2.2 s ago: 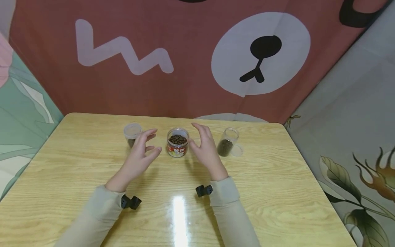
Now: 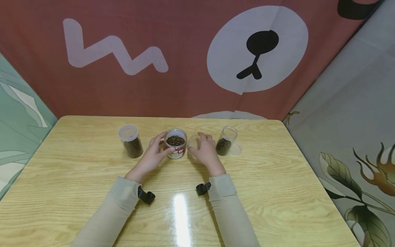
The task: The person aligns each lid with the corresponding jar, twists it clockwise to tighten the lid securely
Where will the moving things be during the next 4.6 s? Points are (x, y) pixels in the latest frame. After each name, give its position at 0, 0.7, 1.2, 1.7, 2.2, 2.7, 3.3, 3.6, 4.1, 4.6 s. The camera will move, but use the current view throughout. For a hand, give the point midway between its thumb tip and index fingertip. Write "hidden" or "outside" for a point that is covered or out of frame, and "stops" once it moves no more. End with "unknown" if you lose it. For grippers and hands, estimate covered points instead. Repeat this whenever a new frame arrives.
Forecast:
short clear jar of coffee beans with red label: (176, 144) (176, 145) (176, 145) (175, 147) (176, 152) (175, 157) (175, 160) stops
wide clear plastic lid: (195, 145) (198, 134) (199, 133) (200, 132) (198, 131) (195, 133) (192, 134) (188, 138) (182, 145) (178, 148)
left hand: (171, 140) (172, 140) (171, 141) (171, 143) (170, 147) (170, 151) (170, 154) (170, 154) (170, 156) (170, 157)
right hand: (195, 139) (198, 129) (200, 127) (200, 125) (201, 125) (199, 130) (196, 137) (193, 142) (188, 151) (184, 155)

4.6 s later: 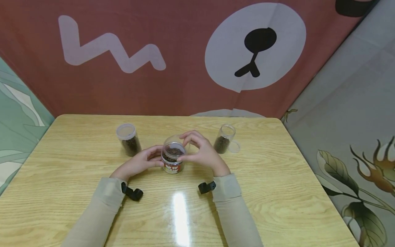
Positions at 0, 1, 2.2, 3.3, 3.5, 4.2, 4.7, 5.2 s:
right hand: (182, 153) (180, 157) (176, 149) (176, 149) (176, 149) (174, 151) stops

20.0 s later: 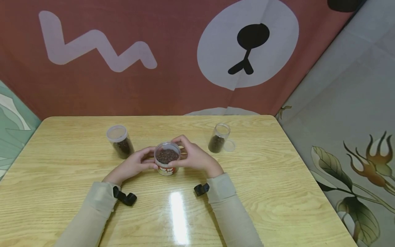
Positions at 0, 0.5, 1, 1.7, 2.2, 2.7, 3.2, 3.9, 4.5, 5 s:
short clear jar of coffee beans with red label: (167, 161) (167, 160) (166, 161) (166, 161) (166, 160) (167, 160) (167, 159) (167, 154) (167, 148) (167, 146)
wide clear plastic lid: (167, 154) (167, 154) (167, 154) (167, 154) (167, 153) (167, 153) (167, 153) (167, 147) (167, 141) (167, 140)
left hand: (162, 158) (161, 158) (161, 158) (161, 158) (160, 157) (162, 157) (161, 158) (161, 153) (161, 147) (160, 146)
right hand: (170, 154) (170, 153) (170, 152) (169, 154) (169, 153) (174, 153) (174, 157) (175, 150) (175, 144) (175, 142)

